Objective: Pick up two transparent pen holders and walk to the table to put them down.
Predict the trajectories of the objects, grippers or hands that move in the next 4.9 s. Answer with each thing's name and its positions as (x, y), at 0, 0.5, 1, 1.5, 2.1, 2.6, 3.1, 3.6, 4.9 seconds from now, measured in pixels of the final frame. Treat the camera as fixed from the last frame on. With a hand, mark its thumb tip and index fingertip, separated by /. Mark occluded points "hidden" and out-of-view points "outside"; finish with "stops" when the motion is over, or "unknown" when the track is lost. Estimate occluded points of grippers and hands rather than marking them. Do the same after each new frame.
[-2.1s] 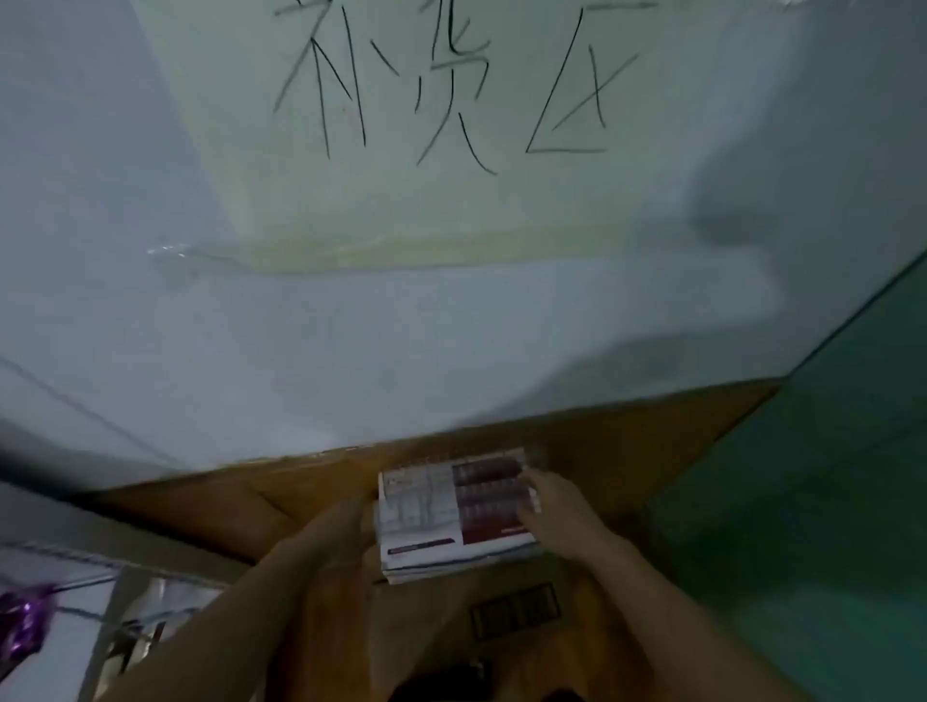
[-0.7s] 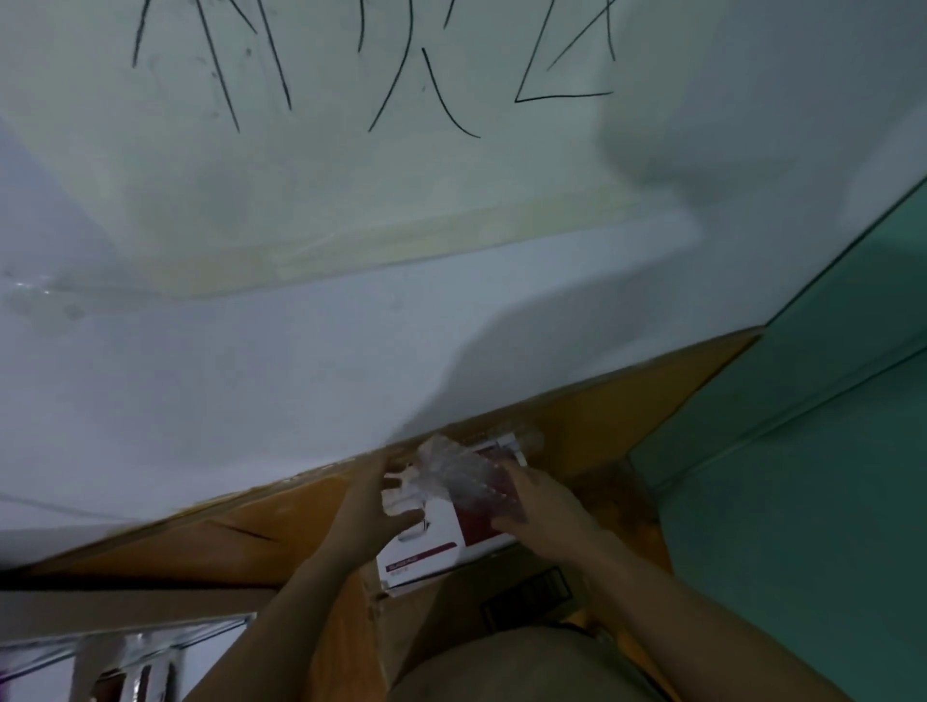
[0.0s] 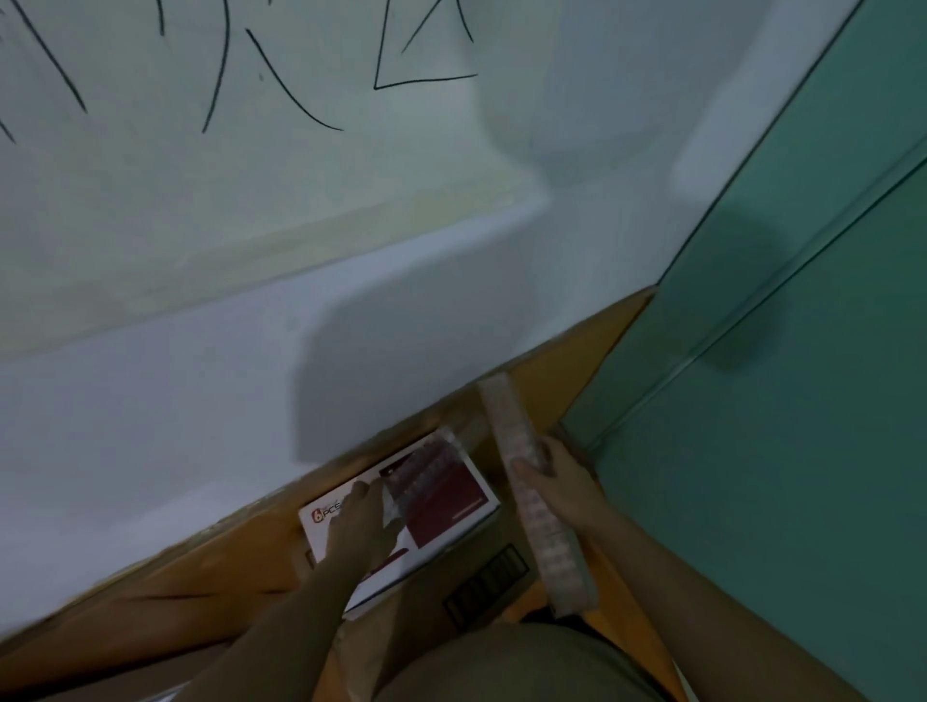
transparent pen holder: (410, 482) (498, 457) (671, 411) (921, 518) outside hidden hidden hidden hidden
transparent pen holder: (536, 492) (599, 477) (814, 520) outside outside hidden hidden hidden hidden
left hand: (405, 516)/(384, 479) (471, 477)/(483, 475) (631, 439)/(649, 446) (881, 559)/(880, 530) outside unknown
right hand: (511, 455)/(527, 433) (585, 445)/(585, 440) (785, 511)/(780, 477) outside unknown

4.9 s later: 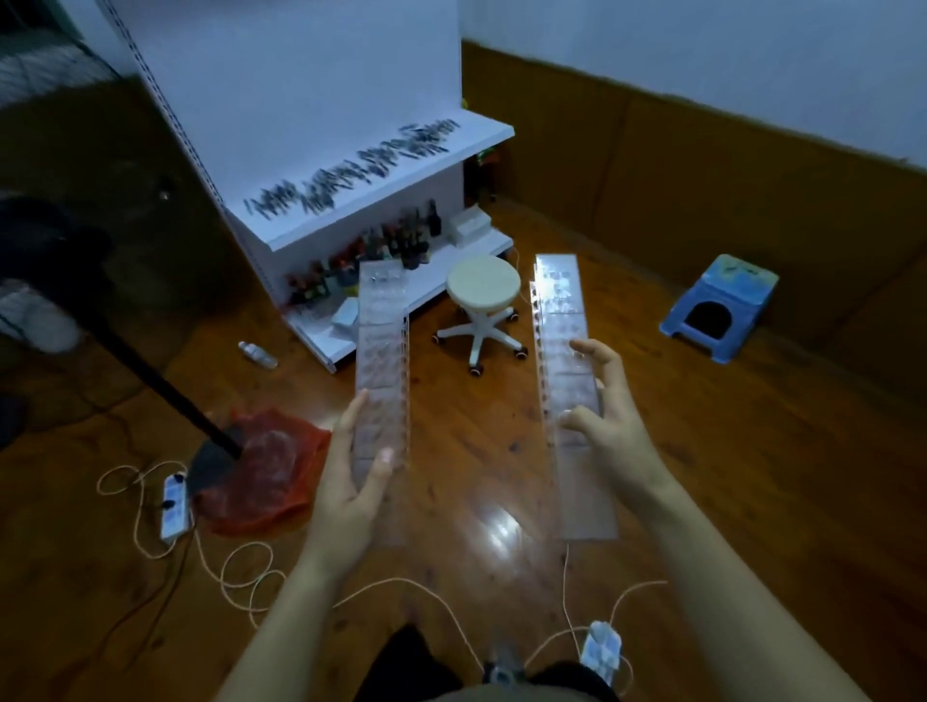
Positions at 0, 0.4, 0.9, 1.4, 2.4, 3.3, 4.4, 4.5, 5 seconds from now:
transparent pen holder: (382, 401) (451, 268) (515, 173) (586, 126) (546, 40) (436, 47) (347, 78) (348, 82) (362, 132)
transparent pen holder: (571, 395) (565, 281) (614, 188) (682, 130) (606, 38) (472, 24) (384, 65) (384, 70) (406, 125)
left hand: (390, 448)/(368, 393) (452, 292)/(443, 252) (512, 183)/(511, 154) (594, 128)/(587, 107) (557, 42)/(546, 27) (456, 44)/(439, 37) (363, 79)/(346, 68) (363, 84)/(348, 71) (378, 138)/(365, 128)
right hand: (559, 415)/(569, 344) (552, 295)/(567, 243) (600, 189)/(621, 153) (674, 130)/(688, 100) (602, 43)/(603, 22) (473, 33)/(459, 18) (381, 75)/(371, 58) (381, 81)/(372, 63) (405, 133)/(394, 117)

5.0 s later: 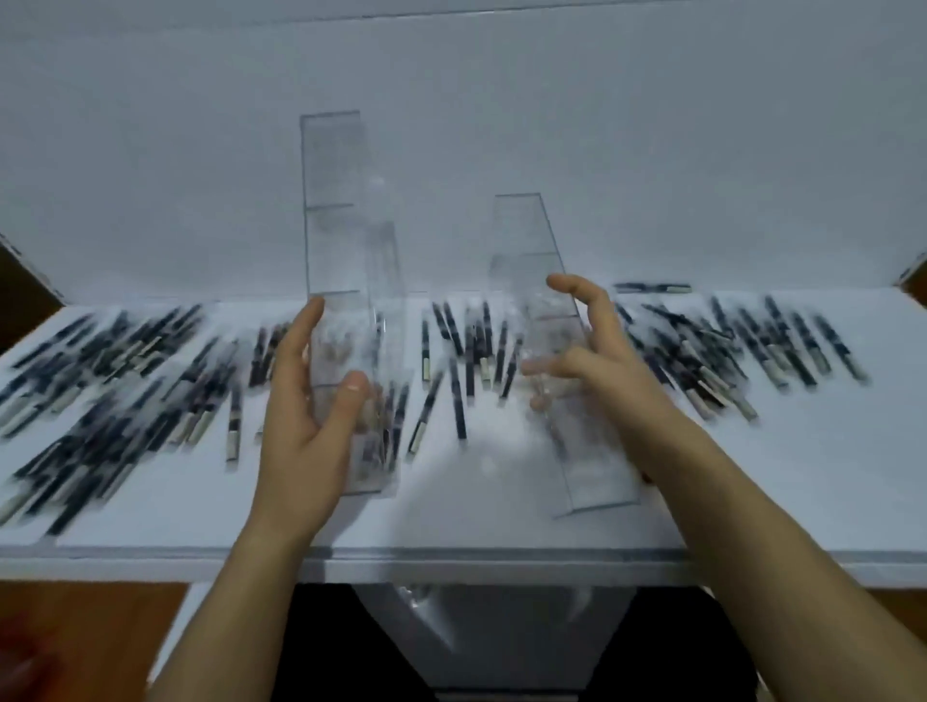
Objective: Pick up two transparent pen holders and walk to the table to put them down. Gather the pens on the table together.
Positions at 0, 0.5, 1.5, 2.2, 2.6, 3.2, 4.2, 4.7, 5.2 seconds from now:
transparent pen holder: (348, 301) (754, 331) outside stops
transparent pen holder: (558, 350) outside outside outside stops
bunch of black pens: (435, 376) (435, 376) (435, 376) (460, 381) (440, 391) (476, 381) (443, 369) (393, 371) (397, 374)
left hand: (367, 364)/(330, 299) (846, 426)/(802, 303) outside (610, 375)/(587, 326) (604, 457)/(570, 379) (663, 436)/(626, 349) (601, 351)/(567, 302) (397, 347)/(364, 302) (148, 370)/(106, 345)
right hand: (540, 374)/(540, 284) outside outside (749, 396)/(760, 346) (659, 428)/(669, 369) (672, 353)/(672, 328) (655, 350)/(673, 309) (525, 337)/(542, 300) (288, 380)/(300, 335)

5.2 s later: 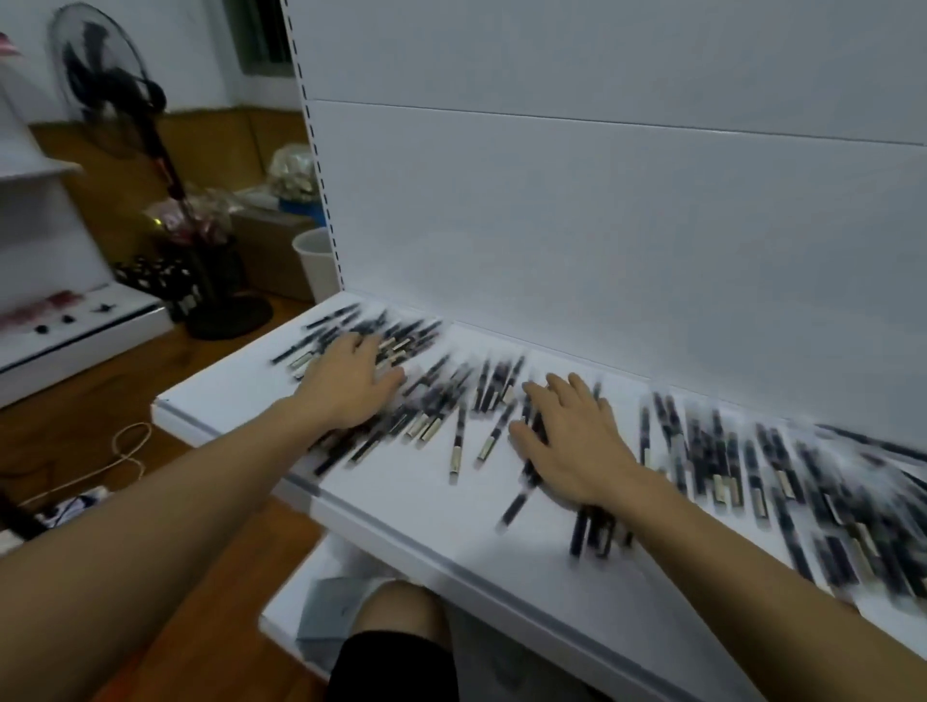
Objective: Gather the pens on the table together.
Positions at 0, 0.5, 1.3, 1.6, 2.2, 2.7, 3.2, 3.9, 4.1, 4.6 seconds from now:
bunch of black pens: (579, 441) (531, 416) (554, 425) (614, 437) (725, 475) (723, 484) (730, 494) stops
left hand: (401, 365)/(374, 334) (368, 328)/(343, 298) (381, 344)/(370, 322) (425, 358)/(410, 344) (523, 389)/(506, 379) (613, 412)/(580, 371) (691, 443)/(618, 371) (670, 419)/(647, 385) (648, 422)/(630, 384) (652, 418)/(636, 380)
right hand: (514, 418)/(527, 379) (434, 411)/(440, 370) (350, 408)/(358, 404) (440, 408)/(439, 408) (572, 444)/(563, 442) (761, 457)/(758, 423) (876, 493)/outside (827, 488)/(923, 459) (828, 488)/(922, 460) (854, 479)/(901, 455)

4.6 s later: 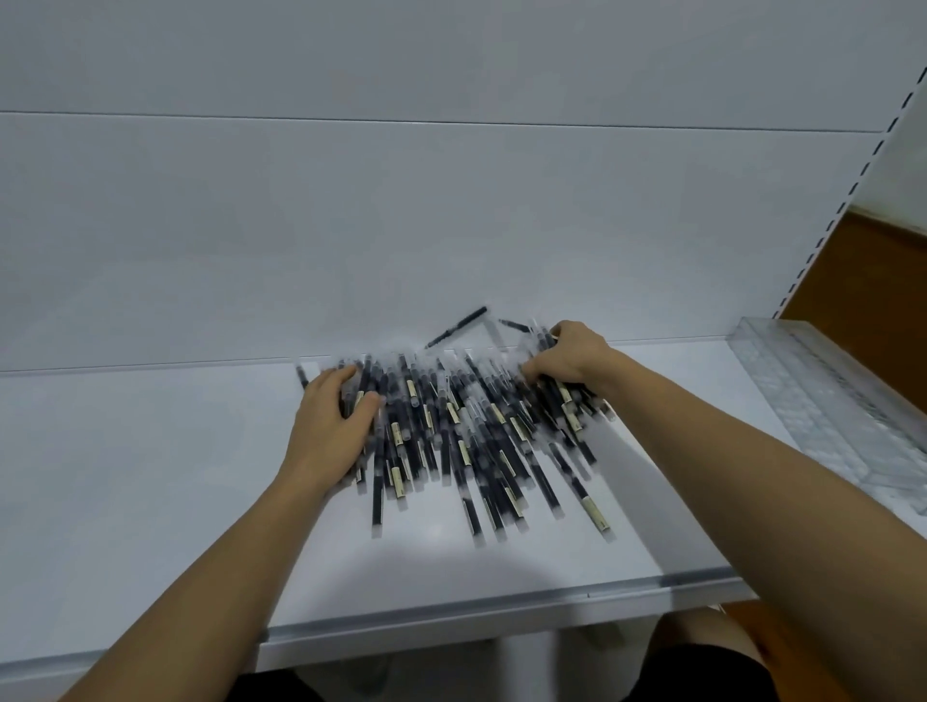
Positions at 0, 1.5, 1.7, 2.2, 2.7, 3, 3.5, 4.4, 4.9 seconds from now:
bunch of black pens: (456, 427) (436, 427) (435, 425) (430, 425) (422, 426) (424, 421) (422, 420) (426, 427) (406, 426)
left hand: (374, 390)/(355, 361) (372, 378)/(346, 349) (388, 369)/(348, 332) (400, 378)/(336, 316) (399, 384)/(373, 342) (399, 388)/(376, 347) (396, 389)/(374, 350) (409, 398)/(354, 343) (332, 357)/(321, 354)
right hand: (522, 376)/(545, 347) (475, 392)/(501, 358) (451, 391)/(483, 355) (442, 403)/(472, 357) (440, 408)/(465, 354) (422, 553)/(438, 426) (430, 521)/(450, 406) (435, 407)/(470, 352) (431, 408)/(468, 352)

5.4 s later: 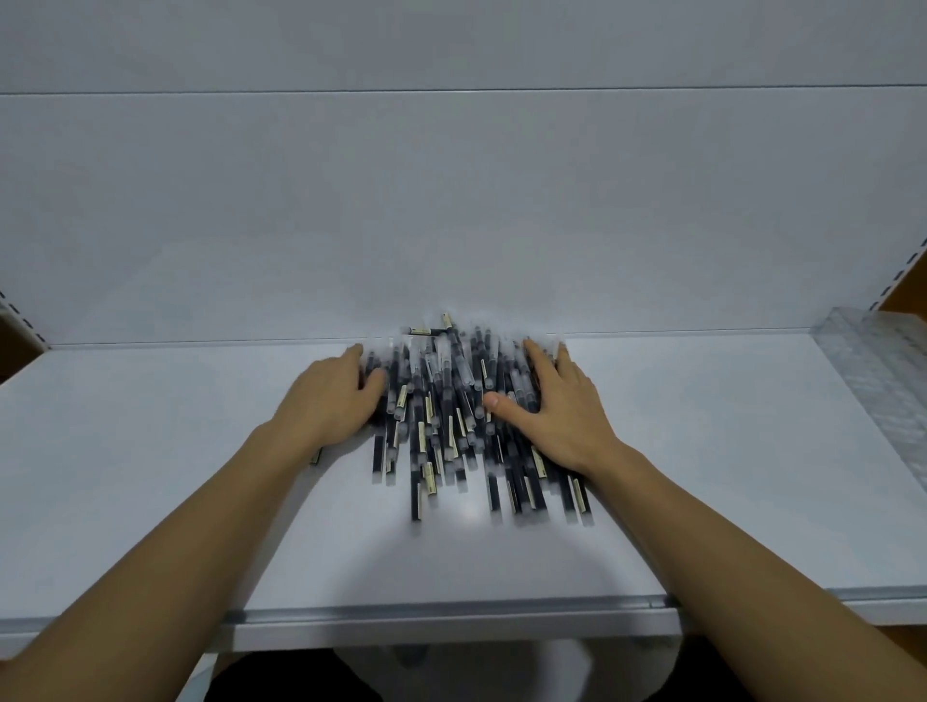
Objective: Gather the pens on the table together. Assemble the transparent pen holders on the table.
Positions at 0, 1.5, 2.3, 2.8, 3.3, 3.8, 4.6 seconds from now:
transparent pen holder: (878, 394) (878, 394) (878, 394) (878, 394) (878, 394) (898, 399) (649, 417)
bunch of black pens: (456, 412) (289, 423) (295, 421) (317, 434) (354, 423) stops
left hand: (376, 364)/(358, 352) (298, 384)/(272, 331) (230, 354)/(220, 346) (334, 353)/(317, 316) (550, 374)/(533, 332) (606, 420)/(592, 385) (561, 375)/(561, 352)
right hand: (484, 393)/(527, 337) (302, 403)/(381, 336) (380, 376)/(422, 333) (459, 400)/(486, 366) (775, 407)/(797, 361) (872, 447)/(869, 426) (781, 436)/(736, 394)

